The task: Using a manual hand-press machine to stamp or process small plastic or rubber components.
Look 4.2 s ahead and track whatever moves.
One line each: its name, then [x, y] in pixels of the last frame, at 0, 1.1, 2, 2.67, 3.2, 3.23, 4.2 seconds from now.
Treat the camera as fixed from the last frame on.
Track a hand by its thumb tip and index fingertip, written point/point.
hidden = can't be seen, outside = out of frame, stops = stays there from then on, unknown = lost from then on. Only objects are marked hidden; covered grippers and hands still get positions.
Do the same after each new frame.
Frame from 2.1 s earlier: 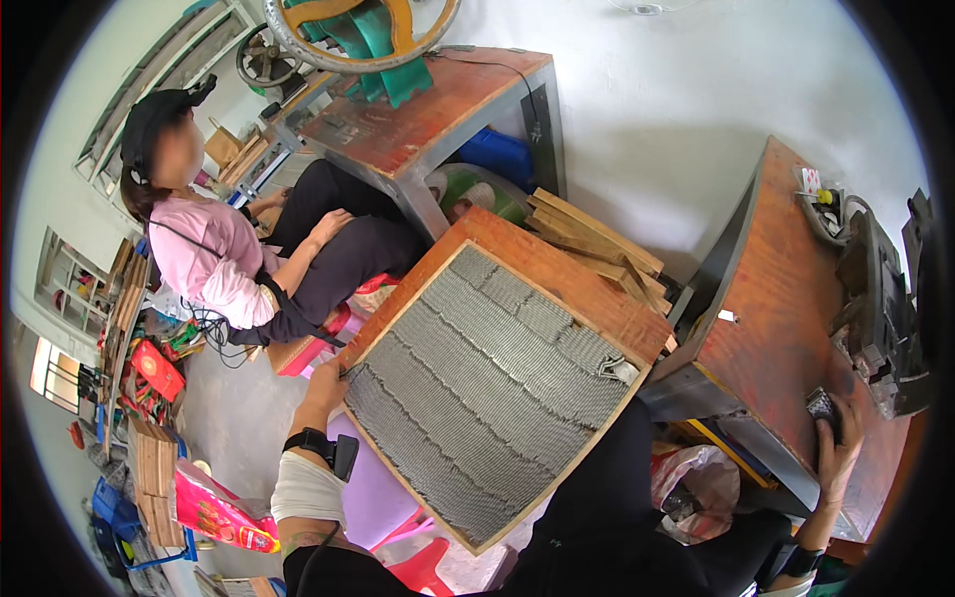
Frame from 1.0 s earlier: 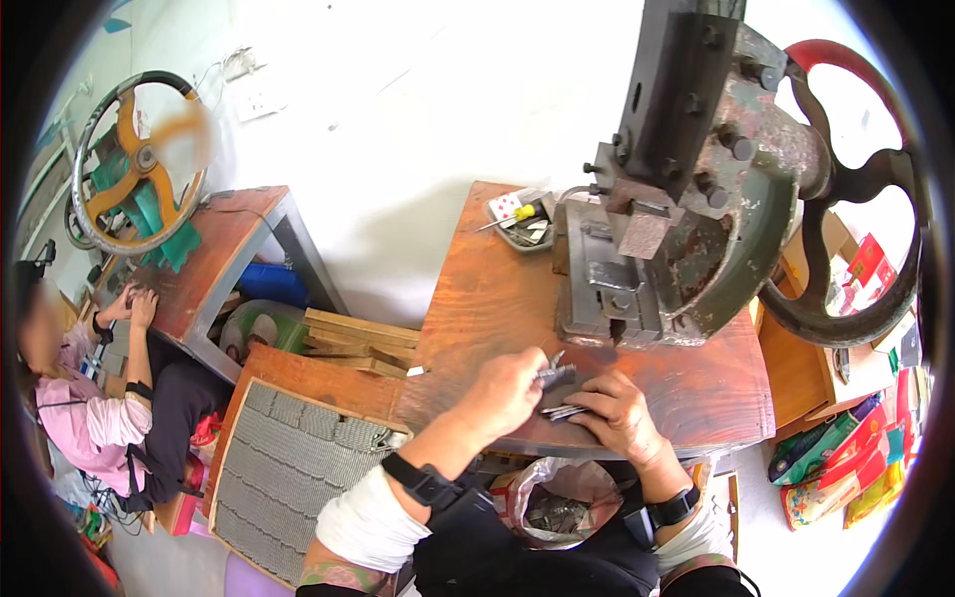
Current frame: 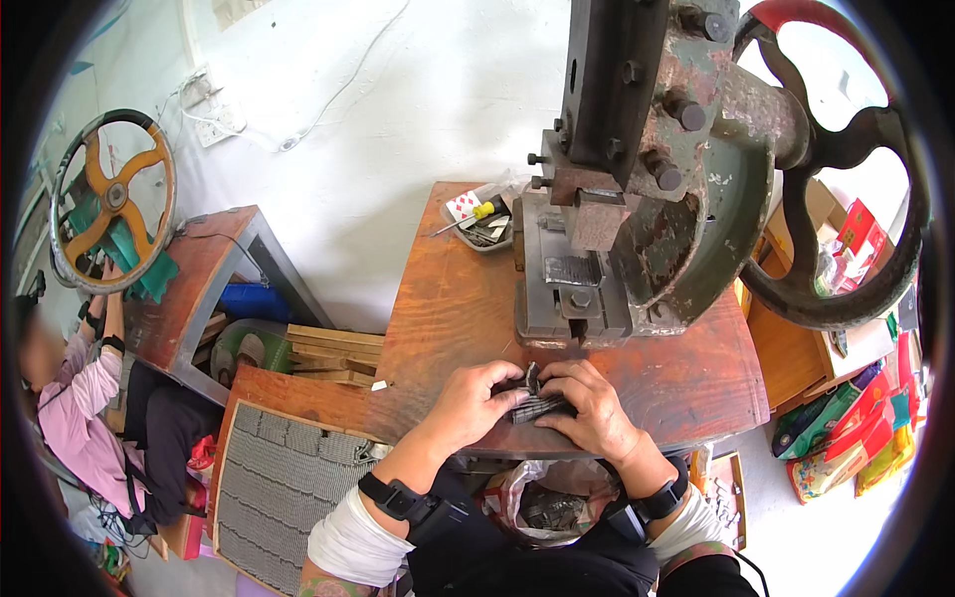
stack of curved gray strips: [539, 406] [598, 399] [513, 390] [506, 389] [540, 410] [543, 407] [555, 385]
left hand: [522, 394]/[520, 380] [515, 409]/[520, 376] [491, 394]/[495, 381] [507, 407]/[497, 385] [511, 432]/[518, 374] [518, 433]/[526, 373] [260, 519]/[244, 506]
right hand: [542, 423]/[542, 389] [604, 409]/[604, 382] [508, 418]/[523, 367] [534, 408]/[512, 356] [545, 426]/[534, 375] [551, 425]/[542, 370] [571, 401]/[558, 367]

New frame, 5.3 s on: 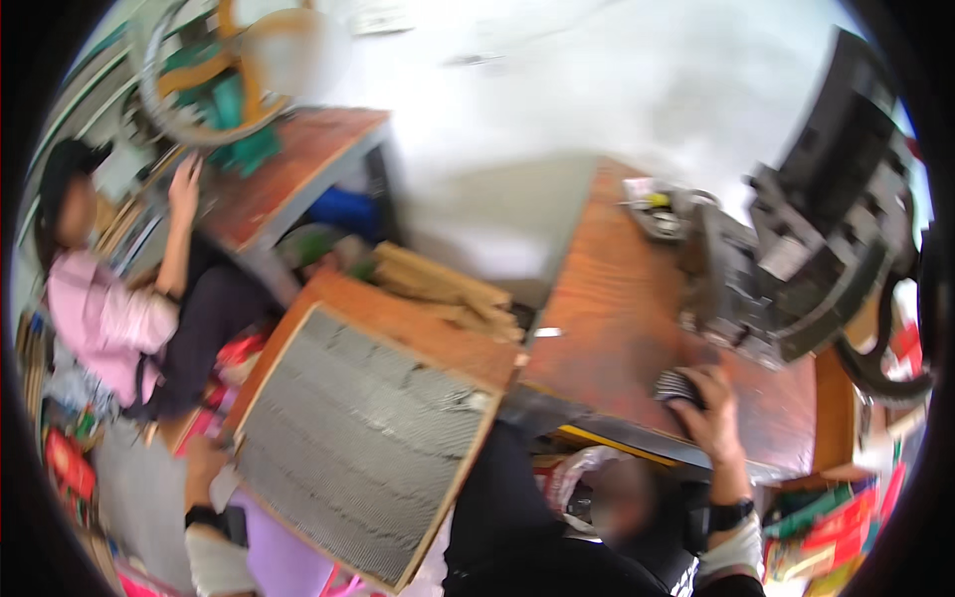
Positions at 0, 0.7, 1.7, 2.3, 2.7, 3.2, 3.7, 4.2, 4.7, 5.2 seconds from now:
black press handwheel with red tape: [889, 284] [889, 284] [889, 284] [889, 284] [889, 284] [889, 284] [889, 284] [889, 284] [889, 284] [911, 281]
stack of curved gray strips: [676, 388] [682, 390] [675, 389] [643, 326] [685, 303] [719, 284] [742, 287] stops
left hand: [228, 449]/[221, 443] [666, 383]/[663, 372] [663, 410]/[677, 365] [658, 345]/[632, 312] [742, 274]/[725, 259] [708, 265]/[718, 242] [719, 269]/[729, 246] [717, 273]/[733, 254] [717, 280]/[726, 262] [721, 286]/[725, 262]
right hand: [677, 406]/[688, 373] [673, 416]/[701, 361] [661, 436]/[701, 367] [701, 428]/[716, 400] [690, 437]/[705, 410] [755, 334]/[770, 319] [753, 308]/[768, 297] [752, 300]/[766, 295] [747, 299]/[761, 292] unknown

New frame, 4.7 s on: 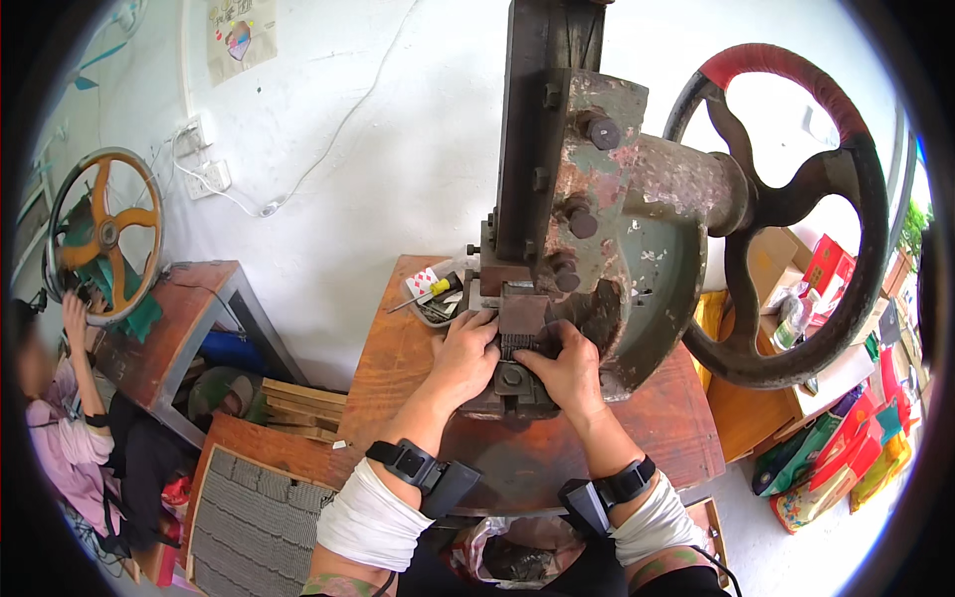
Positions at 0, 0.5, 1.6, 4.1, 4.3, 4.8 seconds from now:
stack of curved gray strips: [518, 343] [518, 347] [518, 347] [506, 471] [502, 470] [502, 461]
left hand: [492, 347]/[501, 324] [494, 352]/[499, 325] [496, 354]/[502, 324] [496, 493]/[477, 441] [499, 493]/[474, 440] [510, 464]/[496, 454]
right hand: [520, 355]/[542, 339] [823, 90]/[823, 92] [850, 124]/[851, 116] [521, 532]/[514, 478] [516, 509]/[510, 453] [554, 468]/[562, 436]

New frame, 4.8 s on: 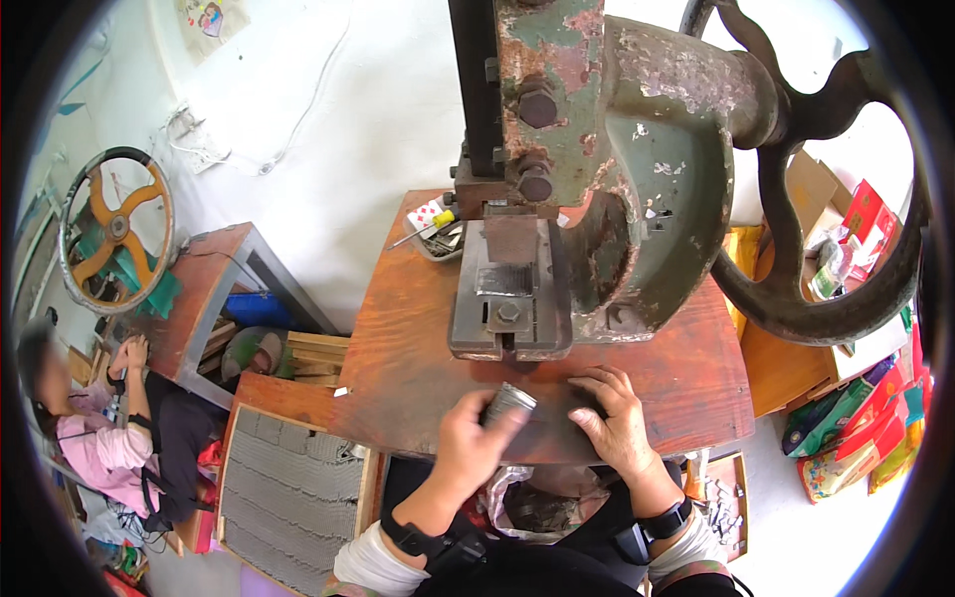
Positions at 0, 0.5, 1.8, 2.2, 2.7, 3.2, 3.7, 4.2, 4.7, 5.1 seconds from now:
stack of curved gray strips: [509, 406] [520, 508] hidden hidden hidden hidden hidden hidden hidden hidden
stack of curved gray strips: hidden hidden [243, 530] [243, 530] [244, 530] [228, 521] [425, 389] [395, 370] [461, 320] [511, 282]
left hand: [515, 410]/[504, 398] [508, 489]/[512, 496] [248, 538]/[237, 525] [252, 544]/[240, 526] [252, 547]/[241, 528] [235, 533]/[226, 526] [407, 415]/[404, 391] [406, 387]/[396, 361] [525, 267]/[509, 252] [486, 267]/[495, 241]
right hand: [565, 416]/[578, 379] [555, 411]/[564, 383] [650, 362]/[648, 350] [656, 359]/[654, 347] [651, 364]/[649, 350] [630, 388]/[629, 373] [577, 411]/[582, 395] [562, 419]/[569, 400] [559, 423]/[565, 404] [560, 367]/[575, 339]

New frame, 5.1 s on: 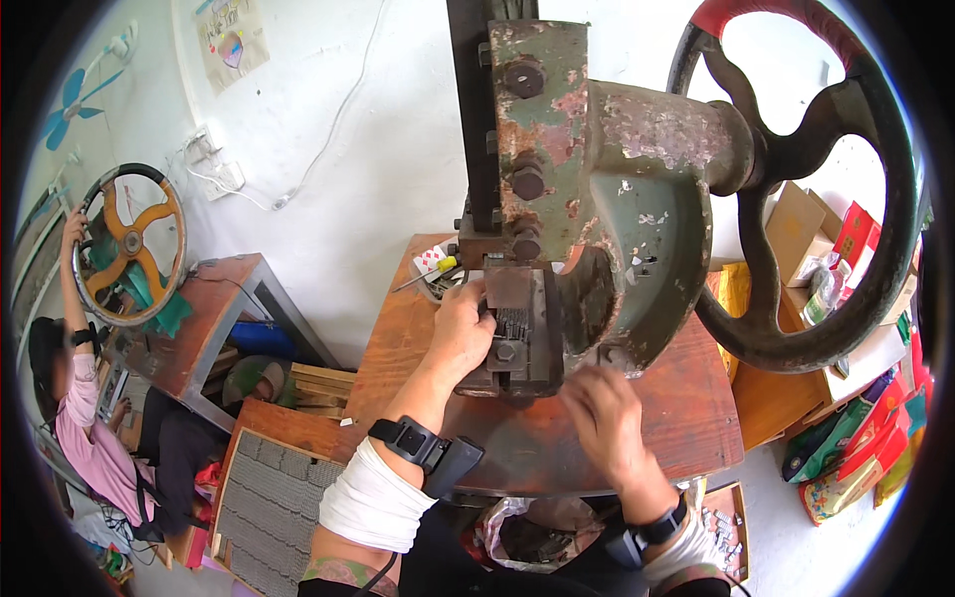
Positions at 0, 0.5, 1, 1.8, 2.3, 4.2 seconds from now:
stack of curved gray strips: [510, 325] [523, 317] [524, 320] [519, 322] [523, 320] [411, 388]
left hand: [487, 311]/[496, 287] [492, 314]/[504, 285] [497, 310]/[503, 284] [492, 317]/[503, 292] [499, 321]/[506, 293] [405, 392]/[406, 384]
right hand: [554, 405]/[568, 379] [511, 333]/[547, 294] [517, 335]/[548, 299] [621, 350]/[632, 312] [823, 24]/[821, 42] [869, 353]/[866, 321]

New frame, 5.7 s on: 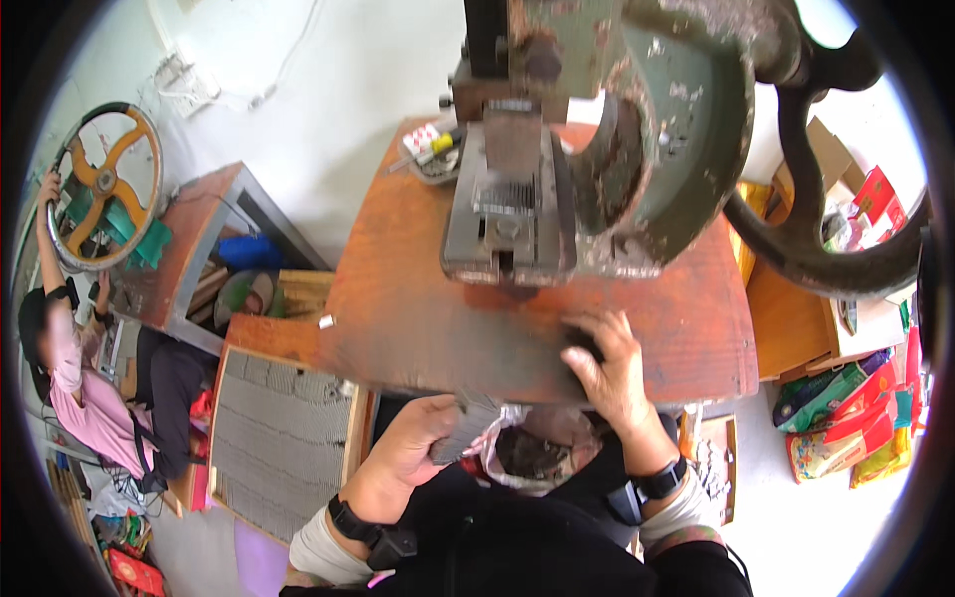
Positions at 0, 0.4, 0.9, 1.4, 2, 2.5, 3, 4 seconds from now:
stack of curved gray strips: hidden hidden hidden [240, 498] [238, 494] [255, 386] [315, 337] [509, 202]
left hand: [457, 406]/[487, 407] [352, 450]/[339, 439] [239, 494]/[232, 487] [249, 508]/[238, 493] [246, 506]/[232, 490] [260, 400]/[255, 383] [504, 192]/[471, 184] [471, 202]/[489, 168]
right hand: [556, 356]/[571, 318] [591, 347]/[589, 322] [620, 316]/[618, 304] [628, 308]/[623, 298] [618, 313]/[617, 299] [548, 347]/[553, 333] [536, 359]/[543, 341] [500, 227]/[543, 153]

